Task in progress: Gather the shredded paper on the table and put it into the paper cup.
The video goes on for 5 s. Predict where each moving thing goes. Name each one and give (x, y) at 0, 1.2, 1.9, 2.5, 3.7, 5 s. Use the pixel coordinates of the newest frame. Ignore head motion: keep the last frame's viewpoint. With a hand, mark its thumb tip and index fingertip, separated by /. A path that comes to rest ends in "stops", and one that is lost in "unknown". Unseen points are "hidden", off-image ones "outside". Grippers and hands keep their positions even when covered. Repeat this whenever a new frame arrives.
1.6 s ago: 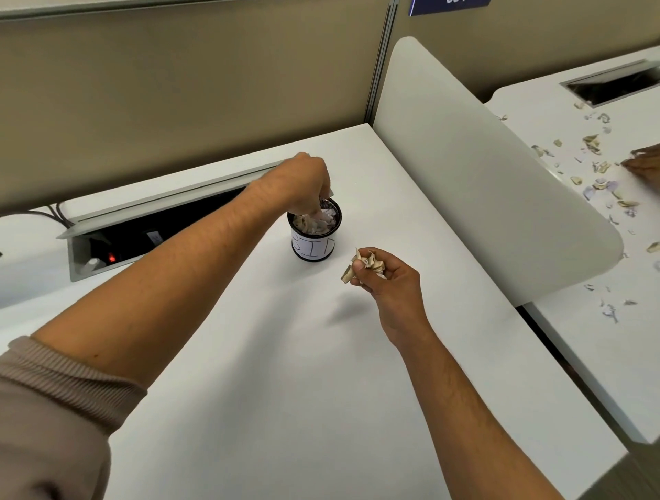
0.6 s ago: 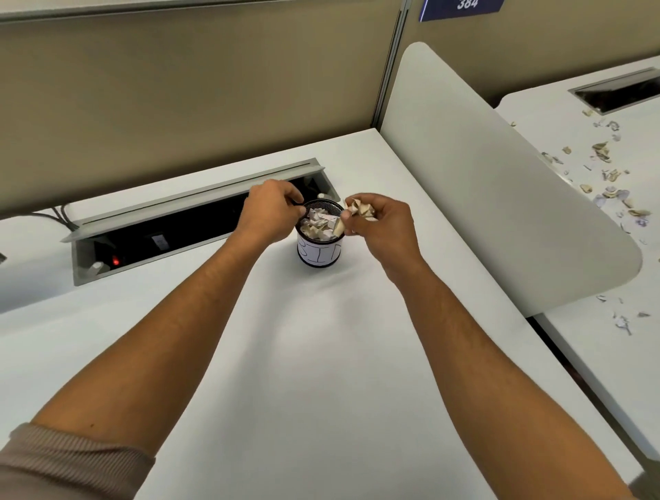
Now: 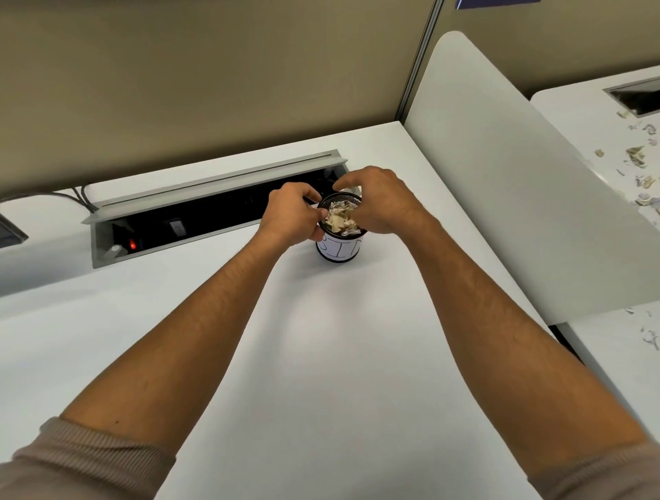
left hand: (326, 211)/(320, 200) (325, 211)/(318, 199) (273, 202)/(283, 202) (159, 372)/(161, 353) outside outside
right hand: (353, 208)/(337, 181) (335, 216)/(336, 204) (362, 211)/(347, 202) (194, 343)/(209, 303) outside outside

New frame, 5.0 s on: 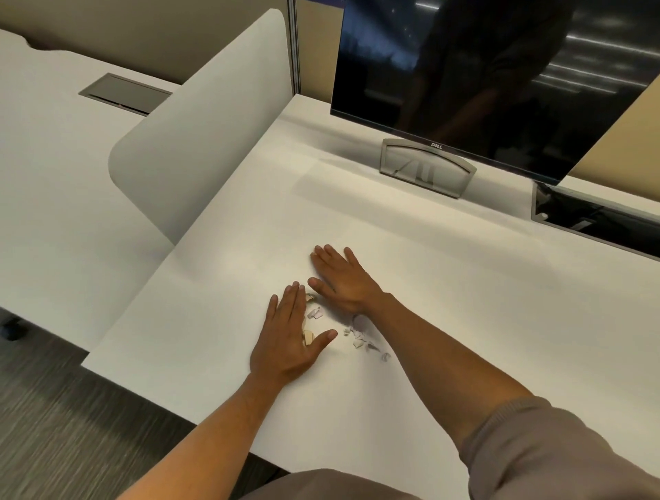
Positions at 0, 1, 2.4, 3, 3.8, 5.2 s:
bunch of white and yellowish paper shreds: (330, 328) (339, 332) (324, 332) (319, 325) (325, 321) (560, 350)
left hand: (332, 329)/(303, 288) (344, 362)/(319, 294) (334, 373)/(315, 294) (318, 357)/(321, 305) (322, 339)/(320, 337) (594, 382)/(612, 373)
right hand: (311, 280)/(315, 252) (370, 353)/(397, 315) (350, 346)/(368, 309) (328, 353)/(332, 323) (339, 334)/(338, 339) (600, 370)/(602, 364)

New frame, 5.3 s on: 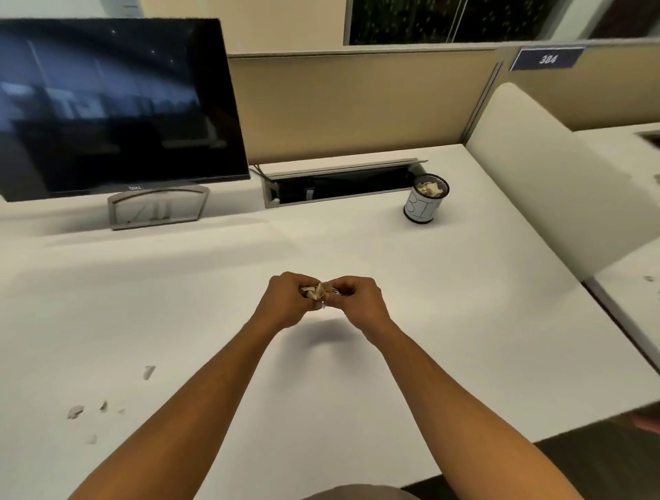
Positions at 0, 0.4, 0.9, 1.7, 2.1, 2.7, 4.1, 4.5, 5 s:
bunch of white and yellowish paper shreds: (319, 293) (406, 247) (441, 187) (436, 183) (435, 194) (440, 186) (432, 187) stops
left hand: (322, 307)/(329, 293) (408, 260)/(413, 247) (443, 204)/(443, 191) (430, 184)/(430, 172) (424, 186)/(426, 186) (437, 187)/(437, 173) (380, 209)/(372, 203) (299, 285)/(289, 272) (184, 376)/(170, 356)
right hand: (319, 296)/(323, 290) (406, 253)/(409, 247) (437, 199)/(442, 194) (453, 179)/(445, 174) (446, 185)/(438, 188) (449, 184)/(446, 179) (426, 198)/(424, 195) (339, 257)/(341, 247) (223, 335)/(235, 308)

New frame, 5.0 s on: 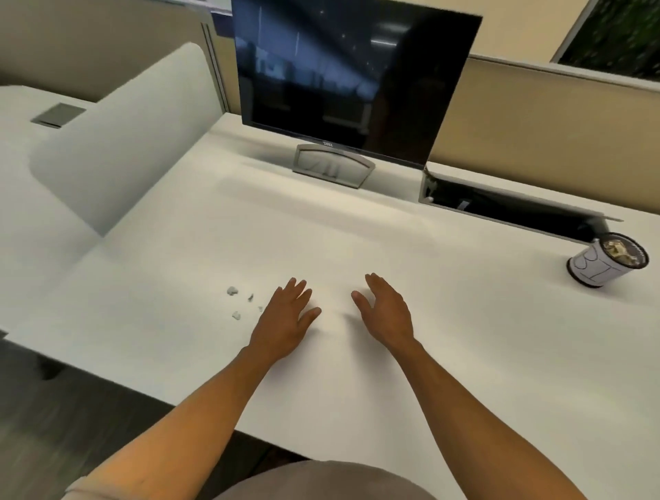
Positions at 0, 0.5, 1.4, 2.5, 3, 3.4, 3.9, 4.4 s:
small bunch of white paper scraps: (242, 302) (242, 302) (261, 303) (256, 304) (267, 291) (281, 291) (303, 297) (306, 304)
left hand: (316, 307)/(308, 286) (244, 340)/(219, 290) (247, 317)/(251, 296) (232, 302)/(242, 302) (257, 285)/(263, 285) (261, 279)/(270, 274) (249, 305)/(256, 297) (244, 301)/(257, 300)
right hand: (356, 292)/(370, 275) (265, 316)/(285, 284) (261, 310)/(266, 305) (267, 299)/(261, 301) (272, 296)/(258, 290) (279, 305)/(269, 288) (302, 309)/(292, 292) (307, 290)/(292, 297)

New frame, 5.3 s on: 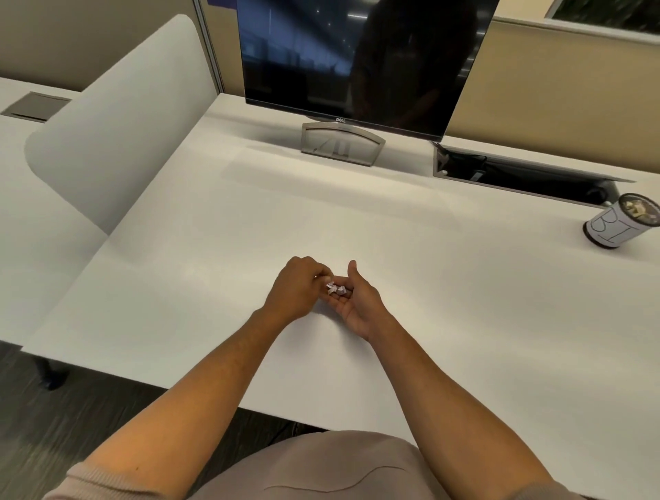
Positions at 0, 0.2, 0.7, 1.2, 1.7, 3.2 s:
small bunch of white paper scraps: (336, 289) (357, 289) (422, 286) hidden hidden outside
left hand: (323, 275)/(332, 279) (348, 277)/(358, 275) (405, 262)/(408, 260) (493, 271)/(489, 258) (534, 270)/(524, 246) (538, 268)/(524, 247)
right hand: (349, 263)/(324, 283) (373, 267)/(350, 282) (430, 276)/(417, 280) (543, 290)/(541, 284) (624, 281)/(625, 276) outside

